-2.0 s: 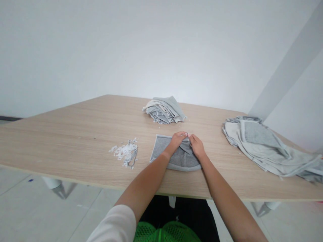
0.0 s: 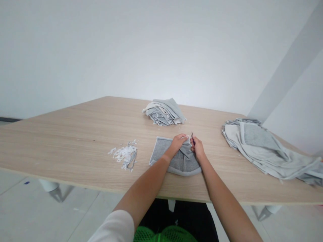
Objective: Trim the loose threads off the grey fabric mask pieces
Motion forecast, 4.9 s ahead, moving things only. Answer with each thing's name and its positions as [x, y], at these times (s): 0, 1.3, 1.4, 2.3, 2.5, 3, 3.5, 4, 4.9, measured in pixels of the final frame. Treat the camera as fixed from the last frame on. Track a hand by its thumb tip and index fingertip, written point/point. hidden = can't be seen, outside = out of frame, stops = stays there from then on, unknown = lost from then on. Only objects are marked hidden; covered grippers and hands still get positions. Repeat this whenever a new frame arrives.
grey fabric mask piece: [181, 158] [180, 156] [180, 154] [180, 143] [186, 140] [185, 150] [188, 155] [188, 161] [192, 165]
purple thread snips: hidden [196, 142] [202, 136] [196, 144] [204, 136] [206, 137] [208, 138] [201, 142] [201, 138]
left hand: [189, 137]/[189, 140] [180, 130]/[181, 133] [177, 129]/[177, 132] [177, 125]/[177, 127] [176, 123]/[177, 125] [158, 124]/[158, 122] [181, 143]/[182, 145] [172, 140]/[171, 142] [178, 146]/[179, 141]

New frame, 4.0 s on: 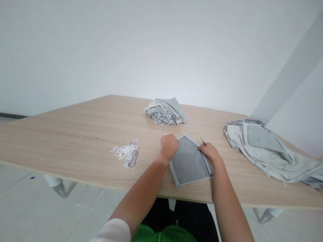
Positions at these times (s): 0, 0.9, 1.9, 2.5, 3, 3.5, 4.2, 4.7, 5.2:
purple thread snips: [203, 142] [204, 138] [197, 137] [194, 138] stops
left hand: [174, 139]/[173, 141] [180, 145]/[181, 140] [180, 137]/[179, 136] [187, 139]/[186, 141] [186, 140]/[186, 140] [185, 138]/[184, 140] [187, 139]/[185, 140] [185, 138]/[185, 137] [185, 139]/[185, 141]
right hand: [199, 148]/[201, 151] [199, 143]/[202, 144] [195, 143]/[195, 143] [187, 141]/[189, 139] [189, 141]/[192, 142] [190, 141]/[192, 141] [187, 140]/[190, 142] stops

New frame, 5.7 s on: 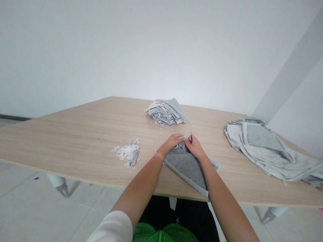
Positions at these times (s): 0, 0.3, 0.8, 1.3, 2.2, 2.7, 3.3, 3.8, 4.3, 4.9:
purple thread snips: [191, 138] [194, 137] [194, 137] [195, 136] [194, 136] [199, 136] [194, 137] stops
right hand: [185, 142]/[189, 142] [186, 140]/[191, 140] [187, 140]/[192, 140] [189, 139]/[193, 139] [188, 141]/[192, 140] [190, 137]/[196, 138] [188, 138]/[189, 140] stops

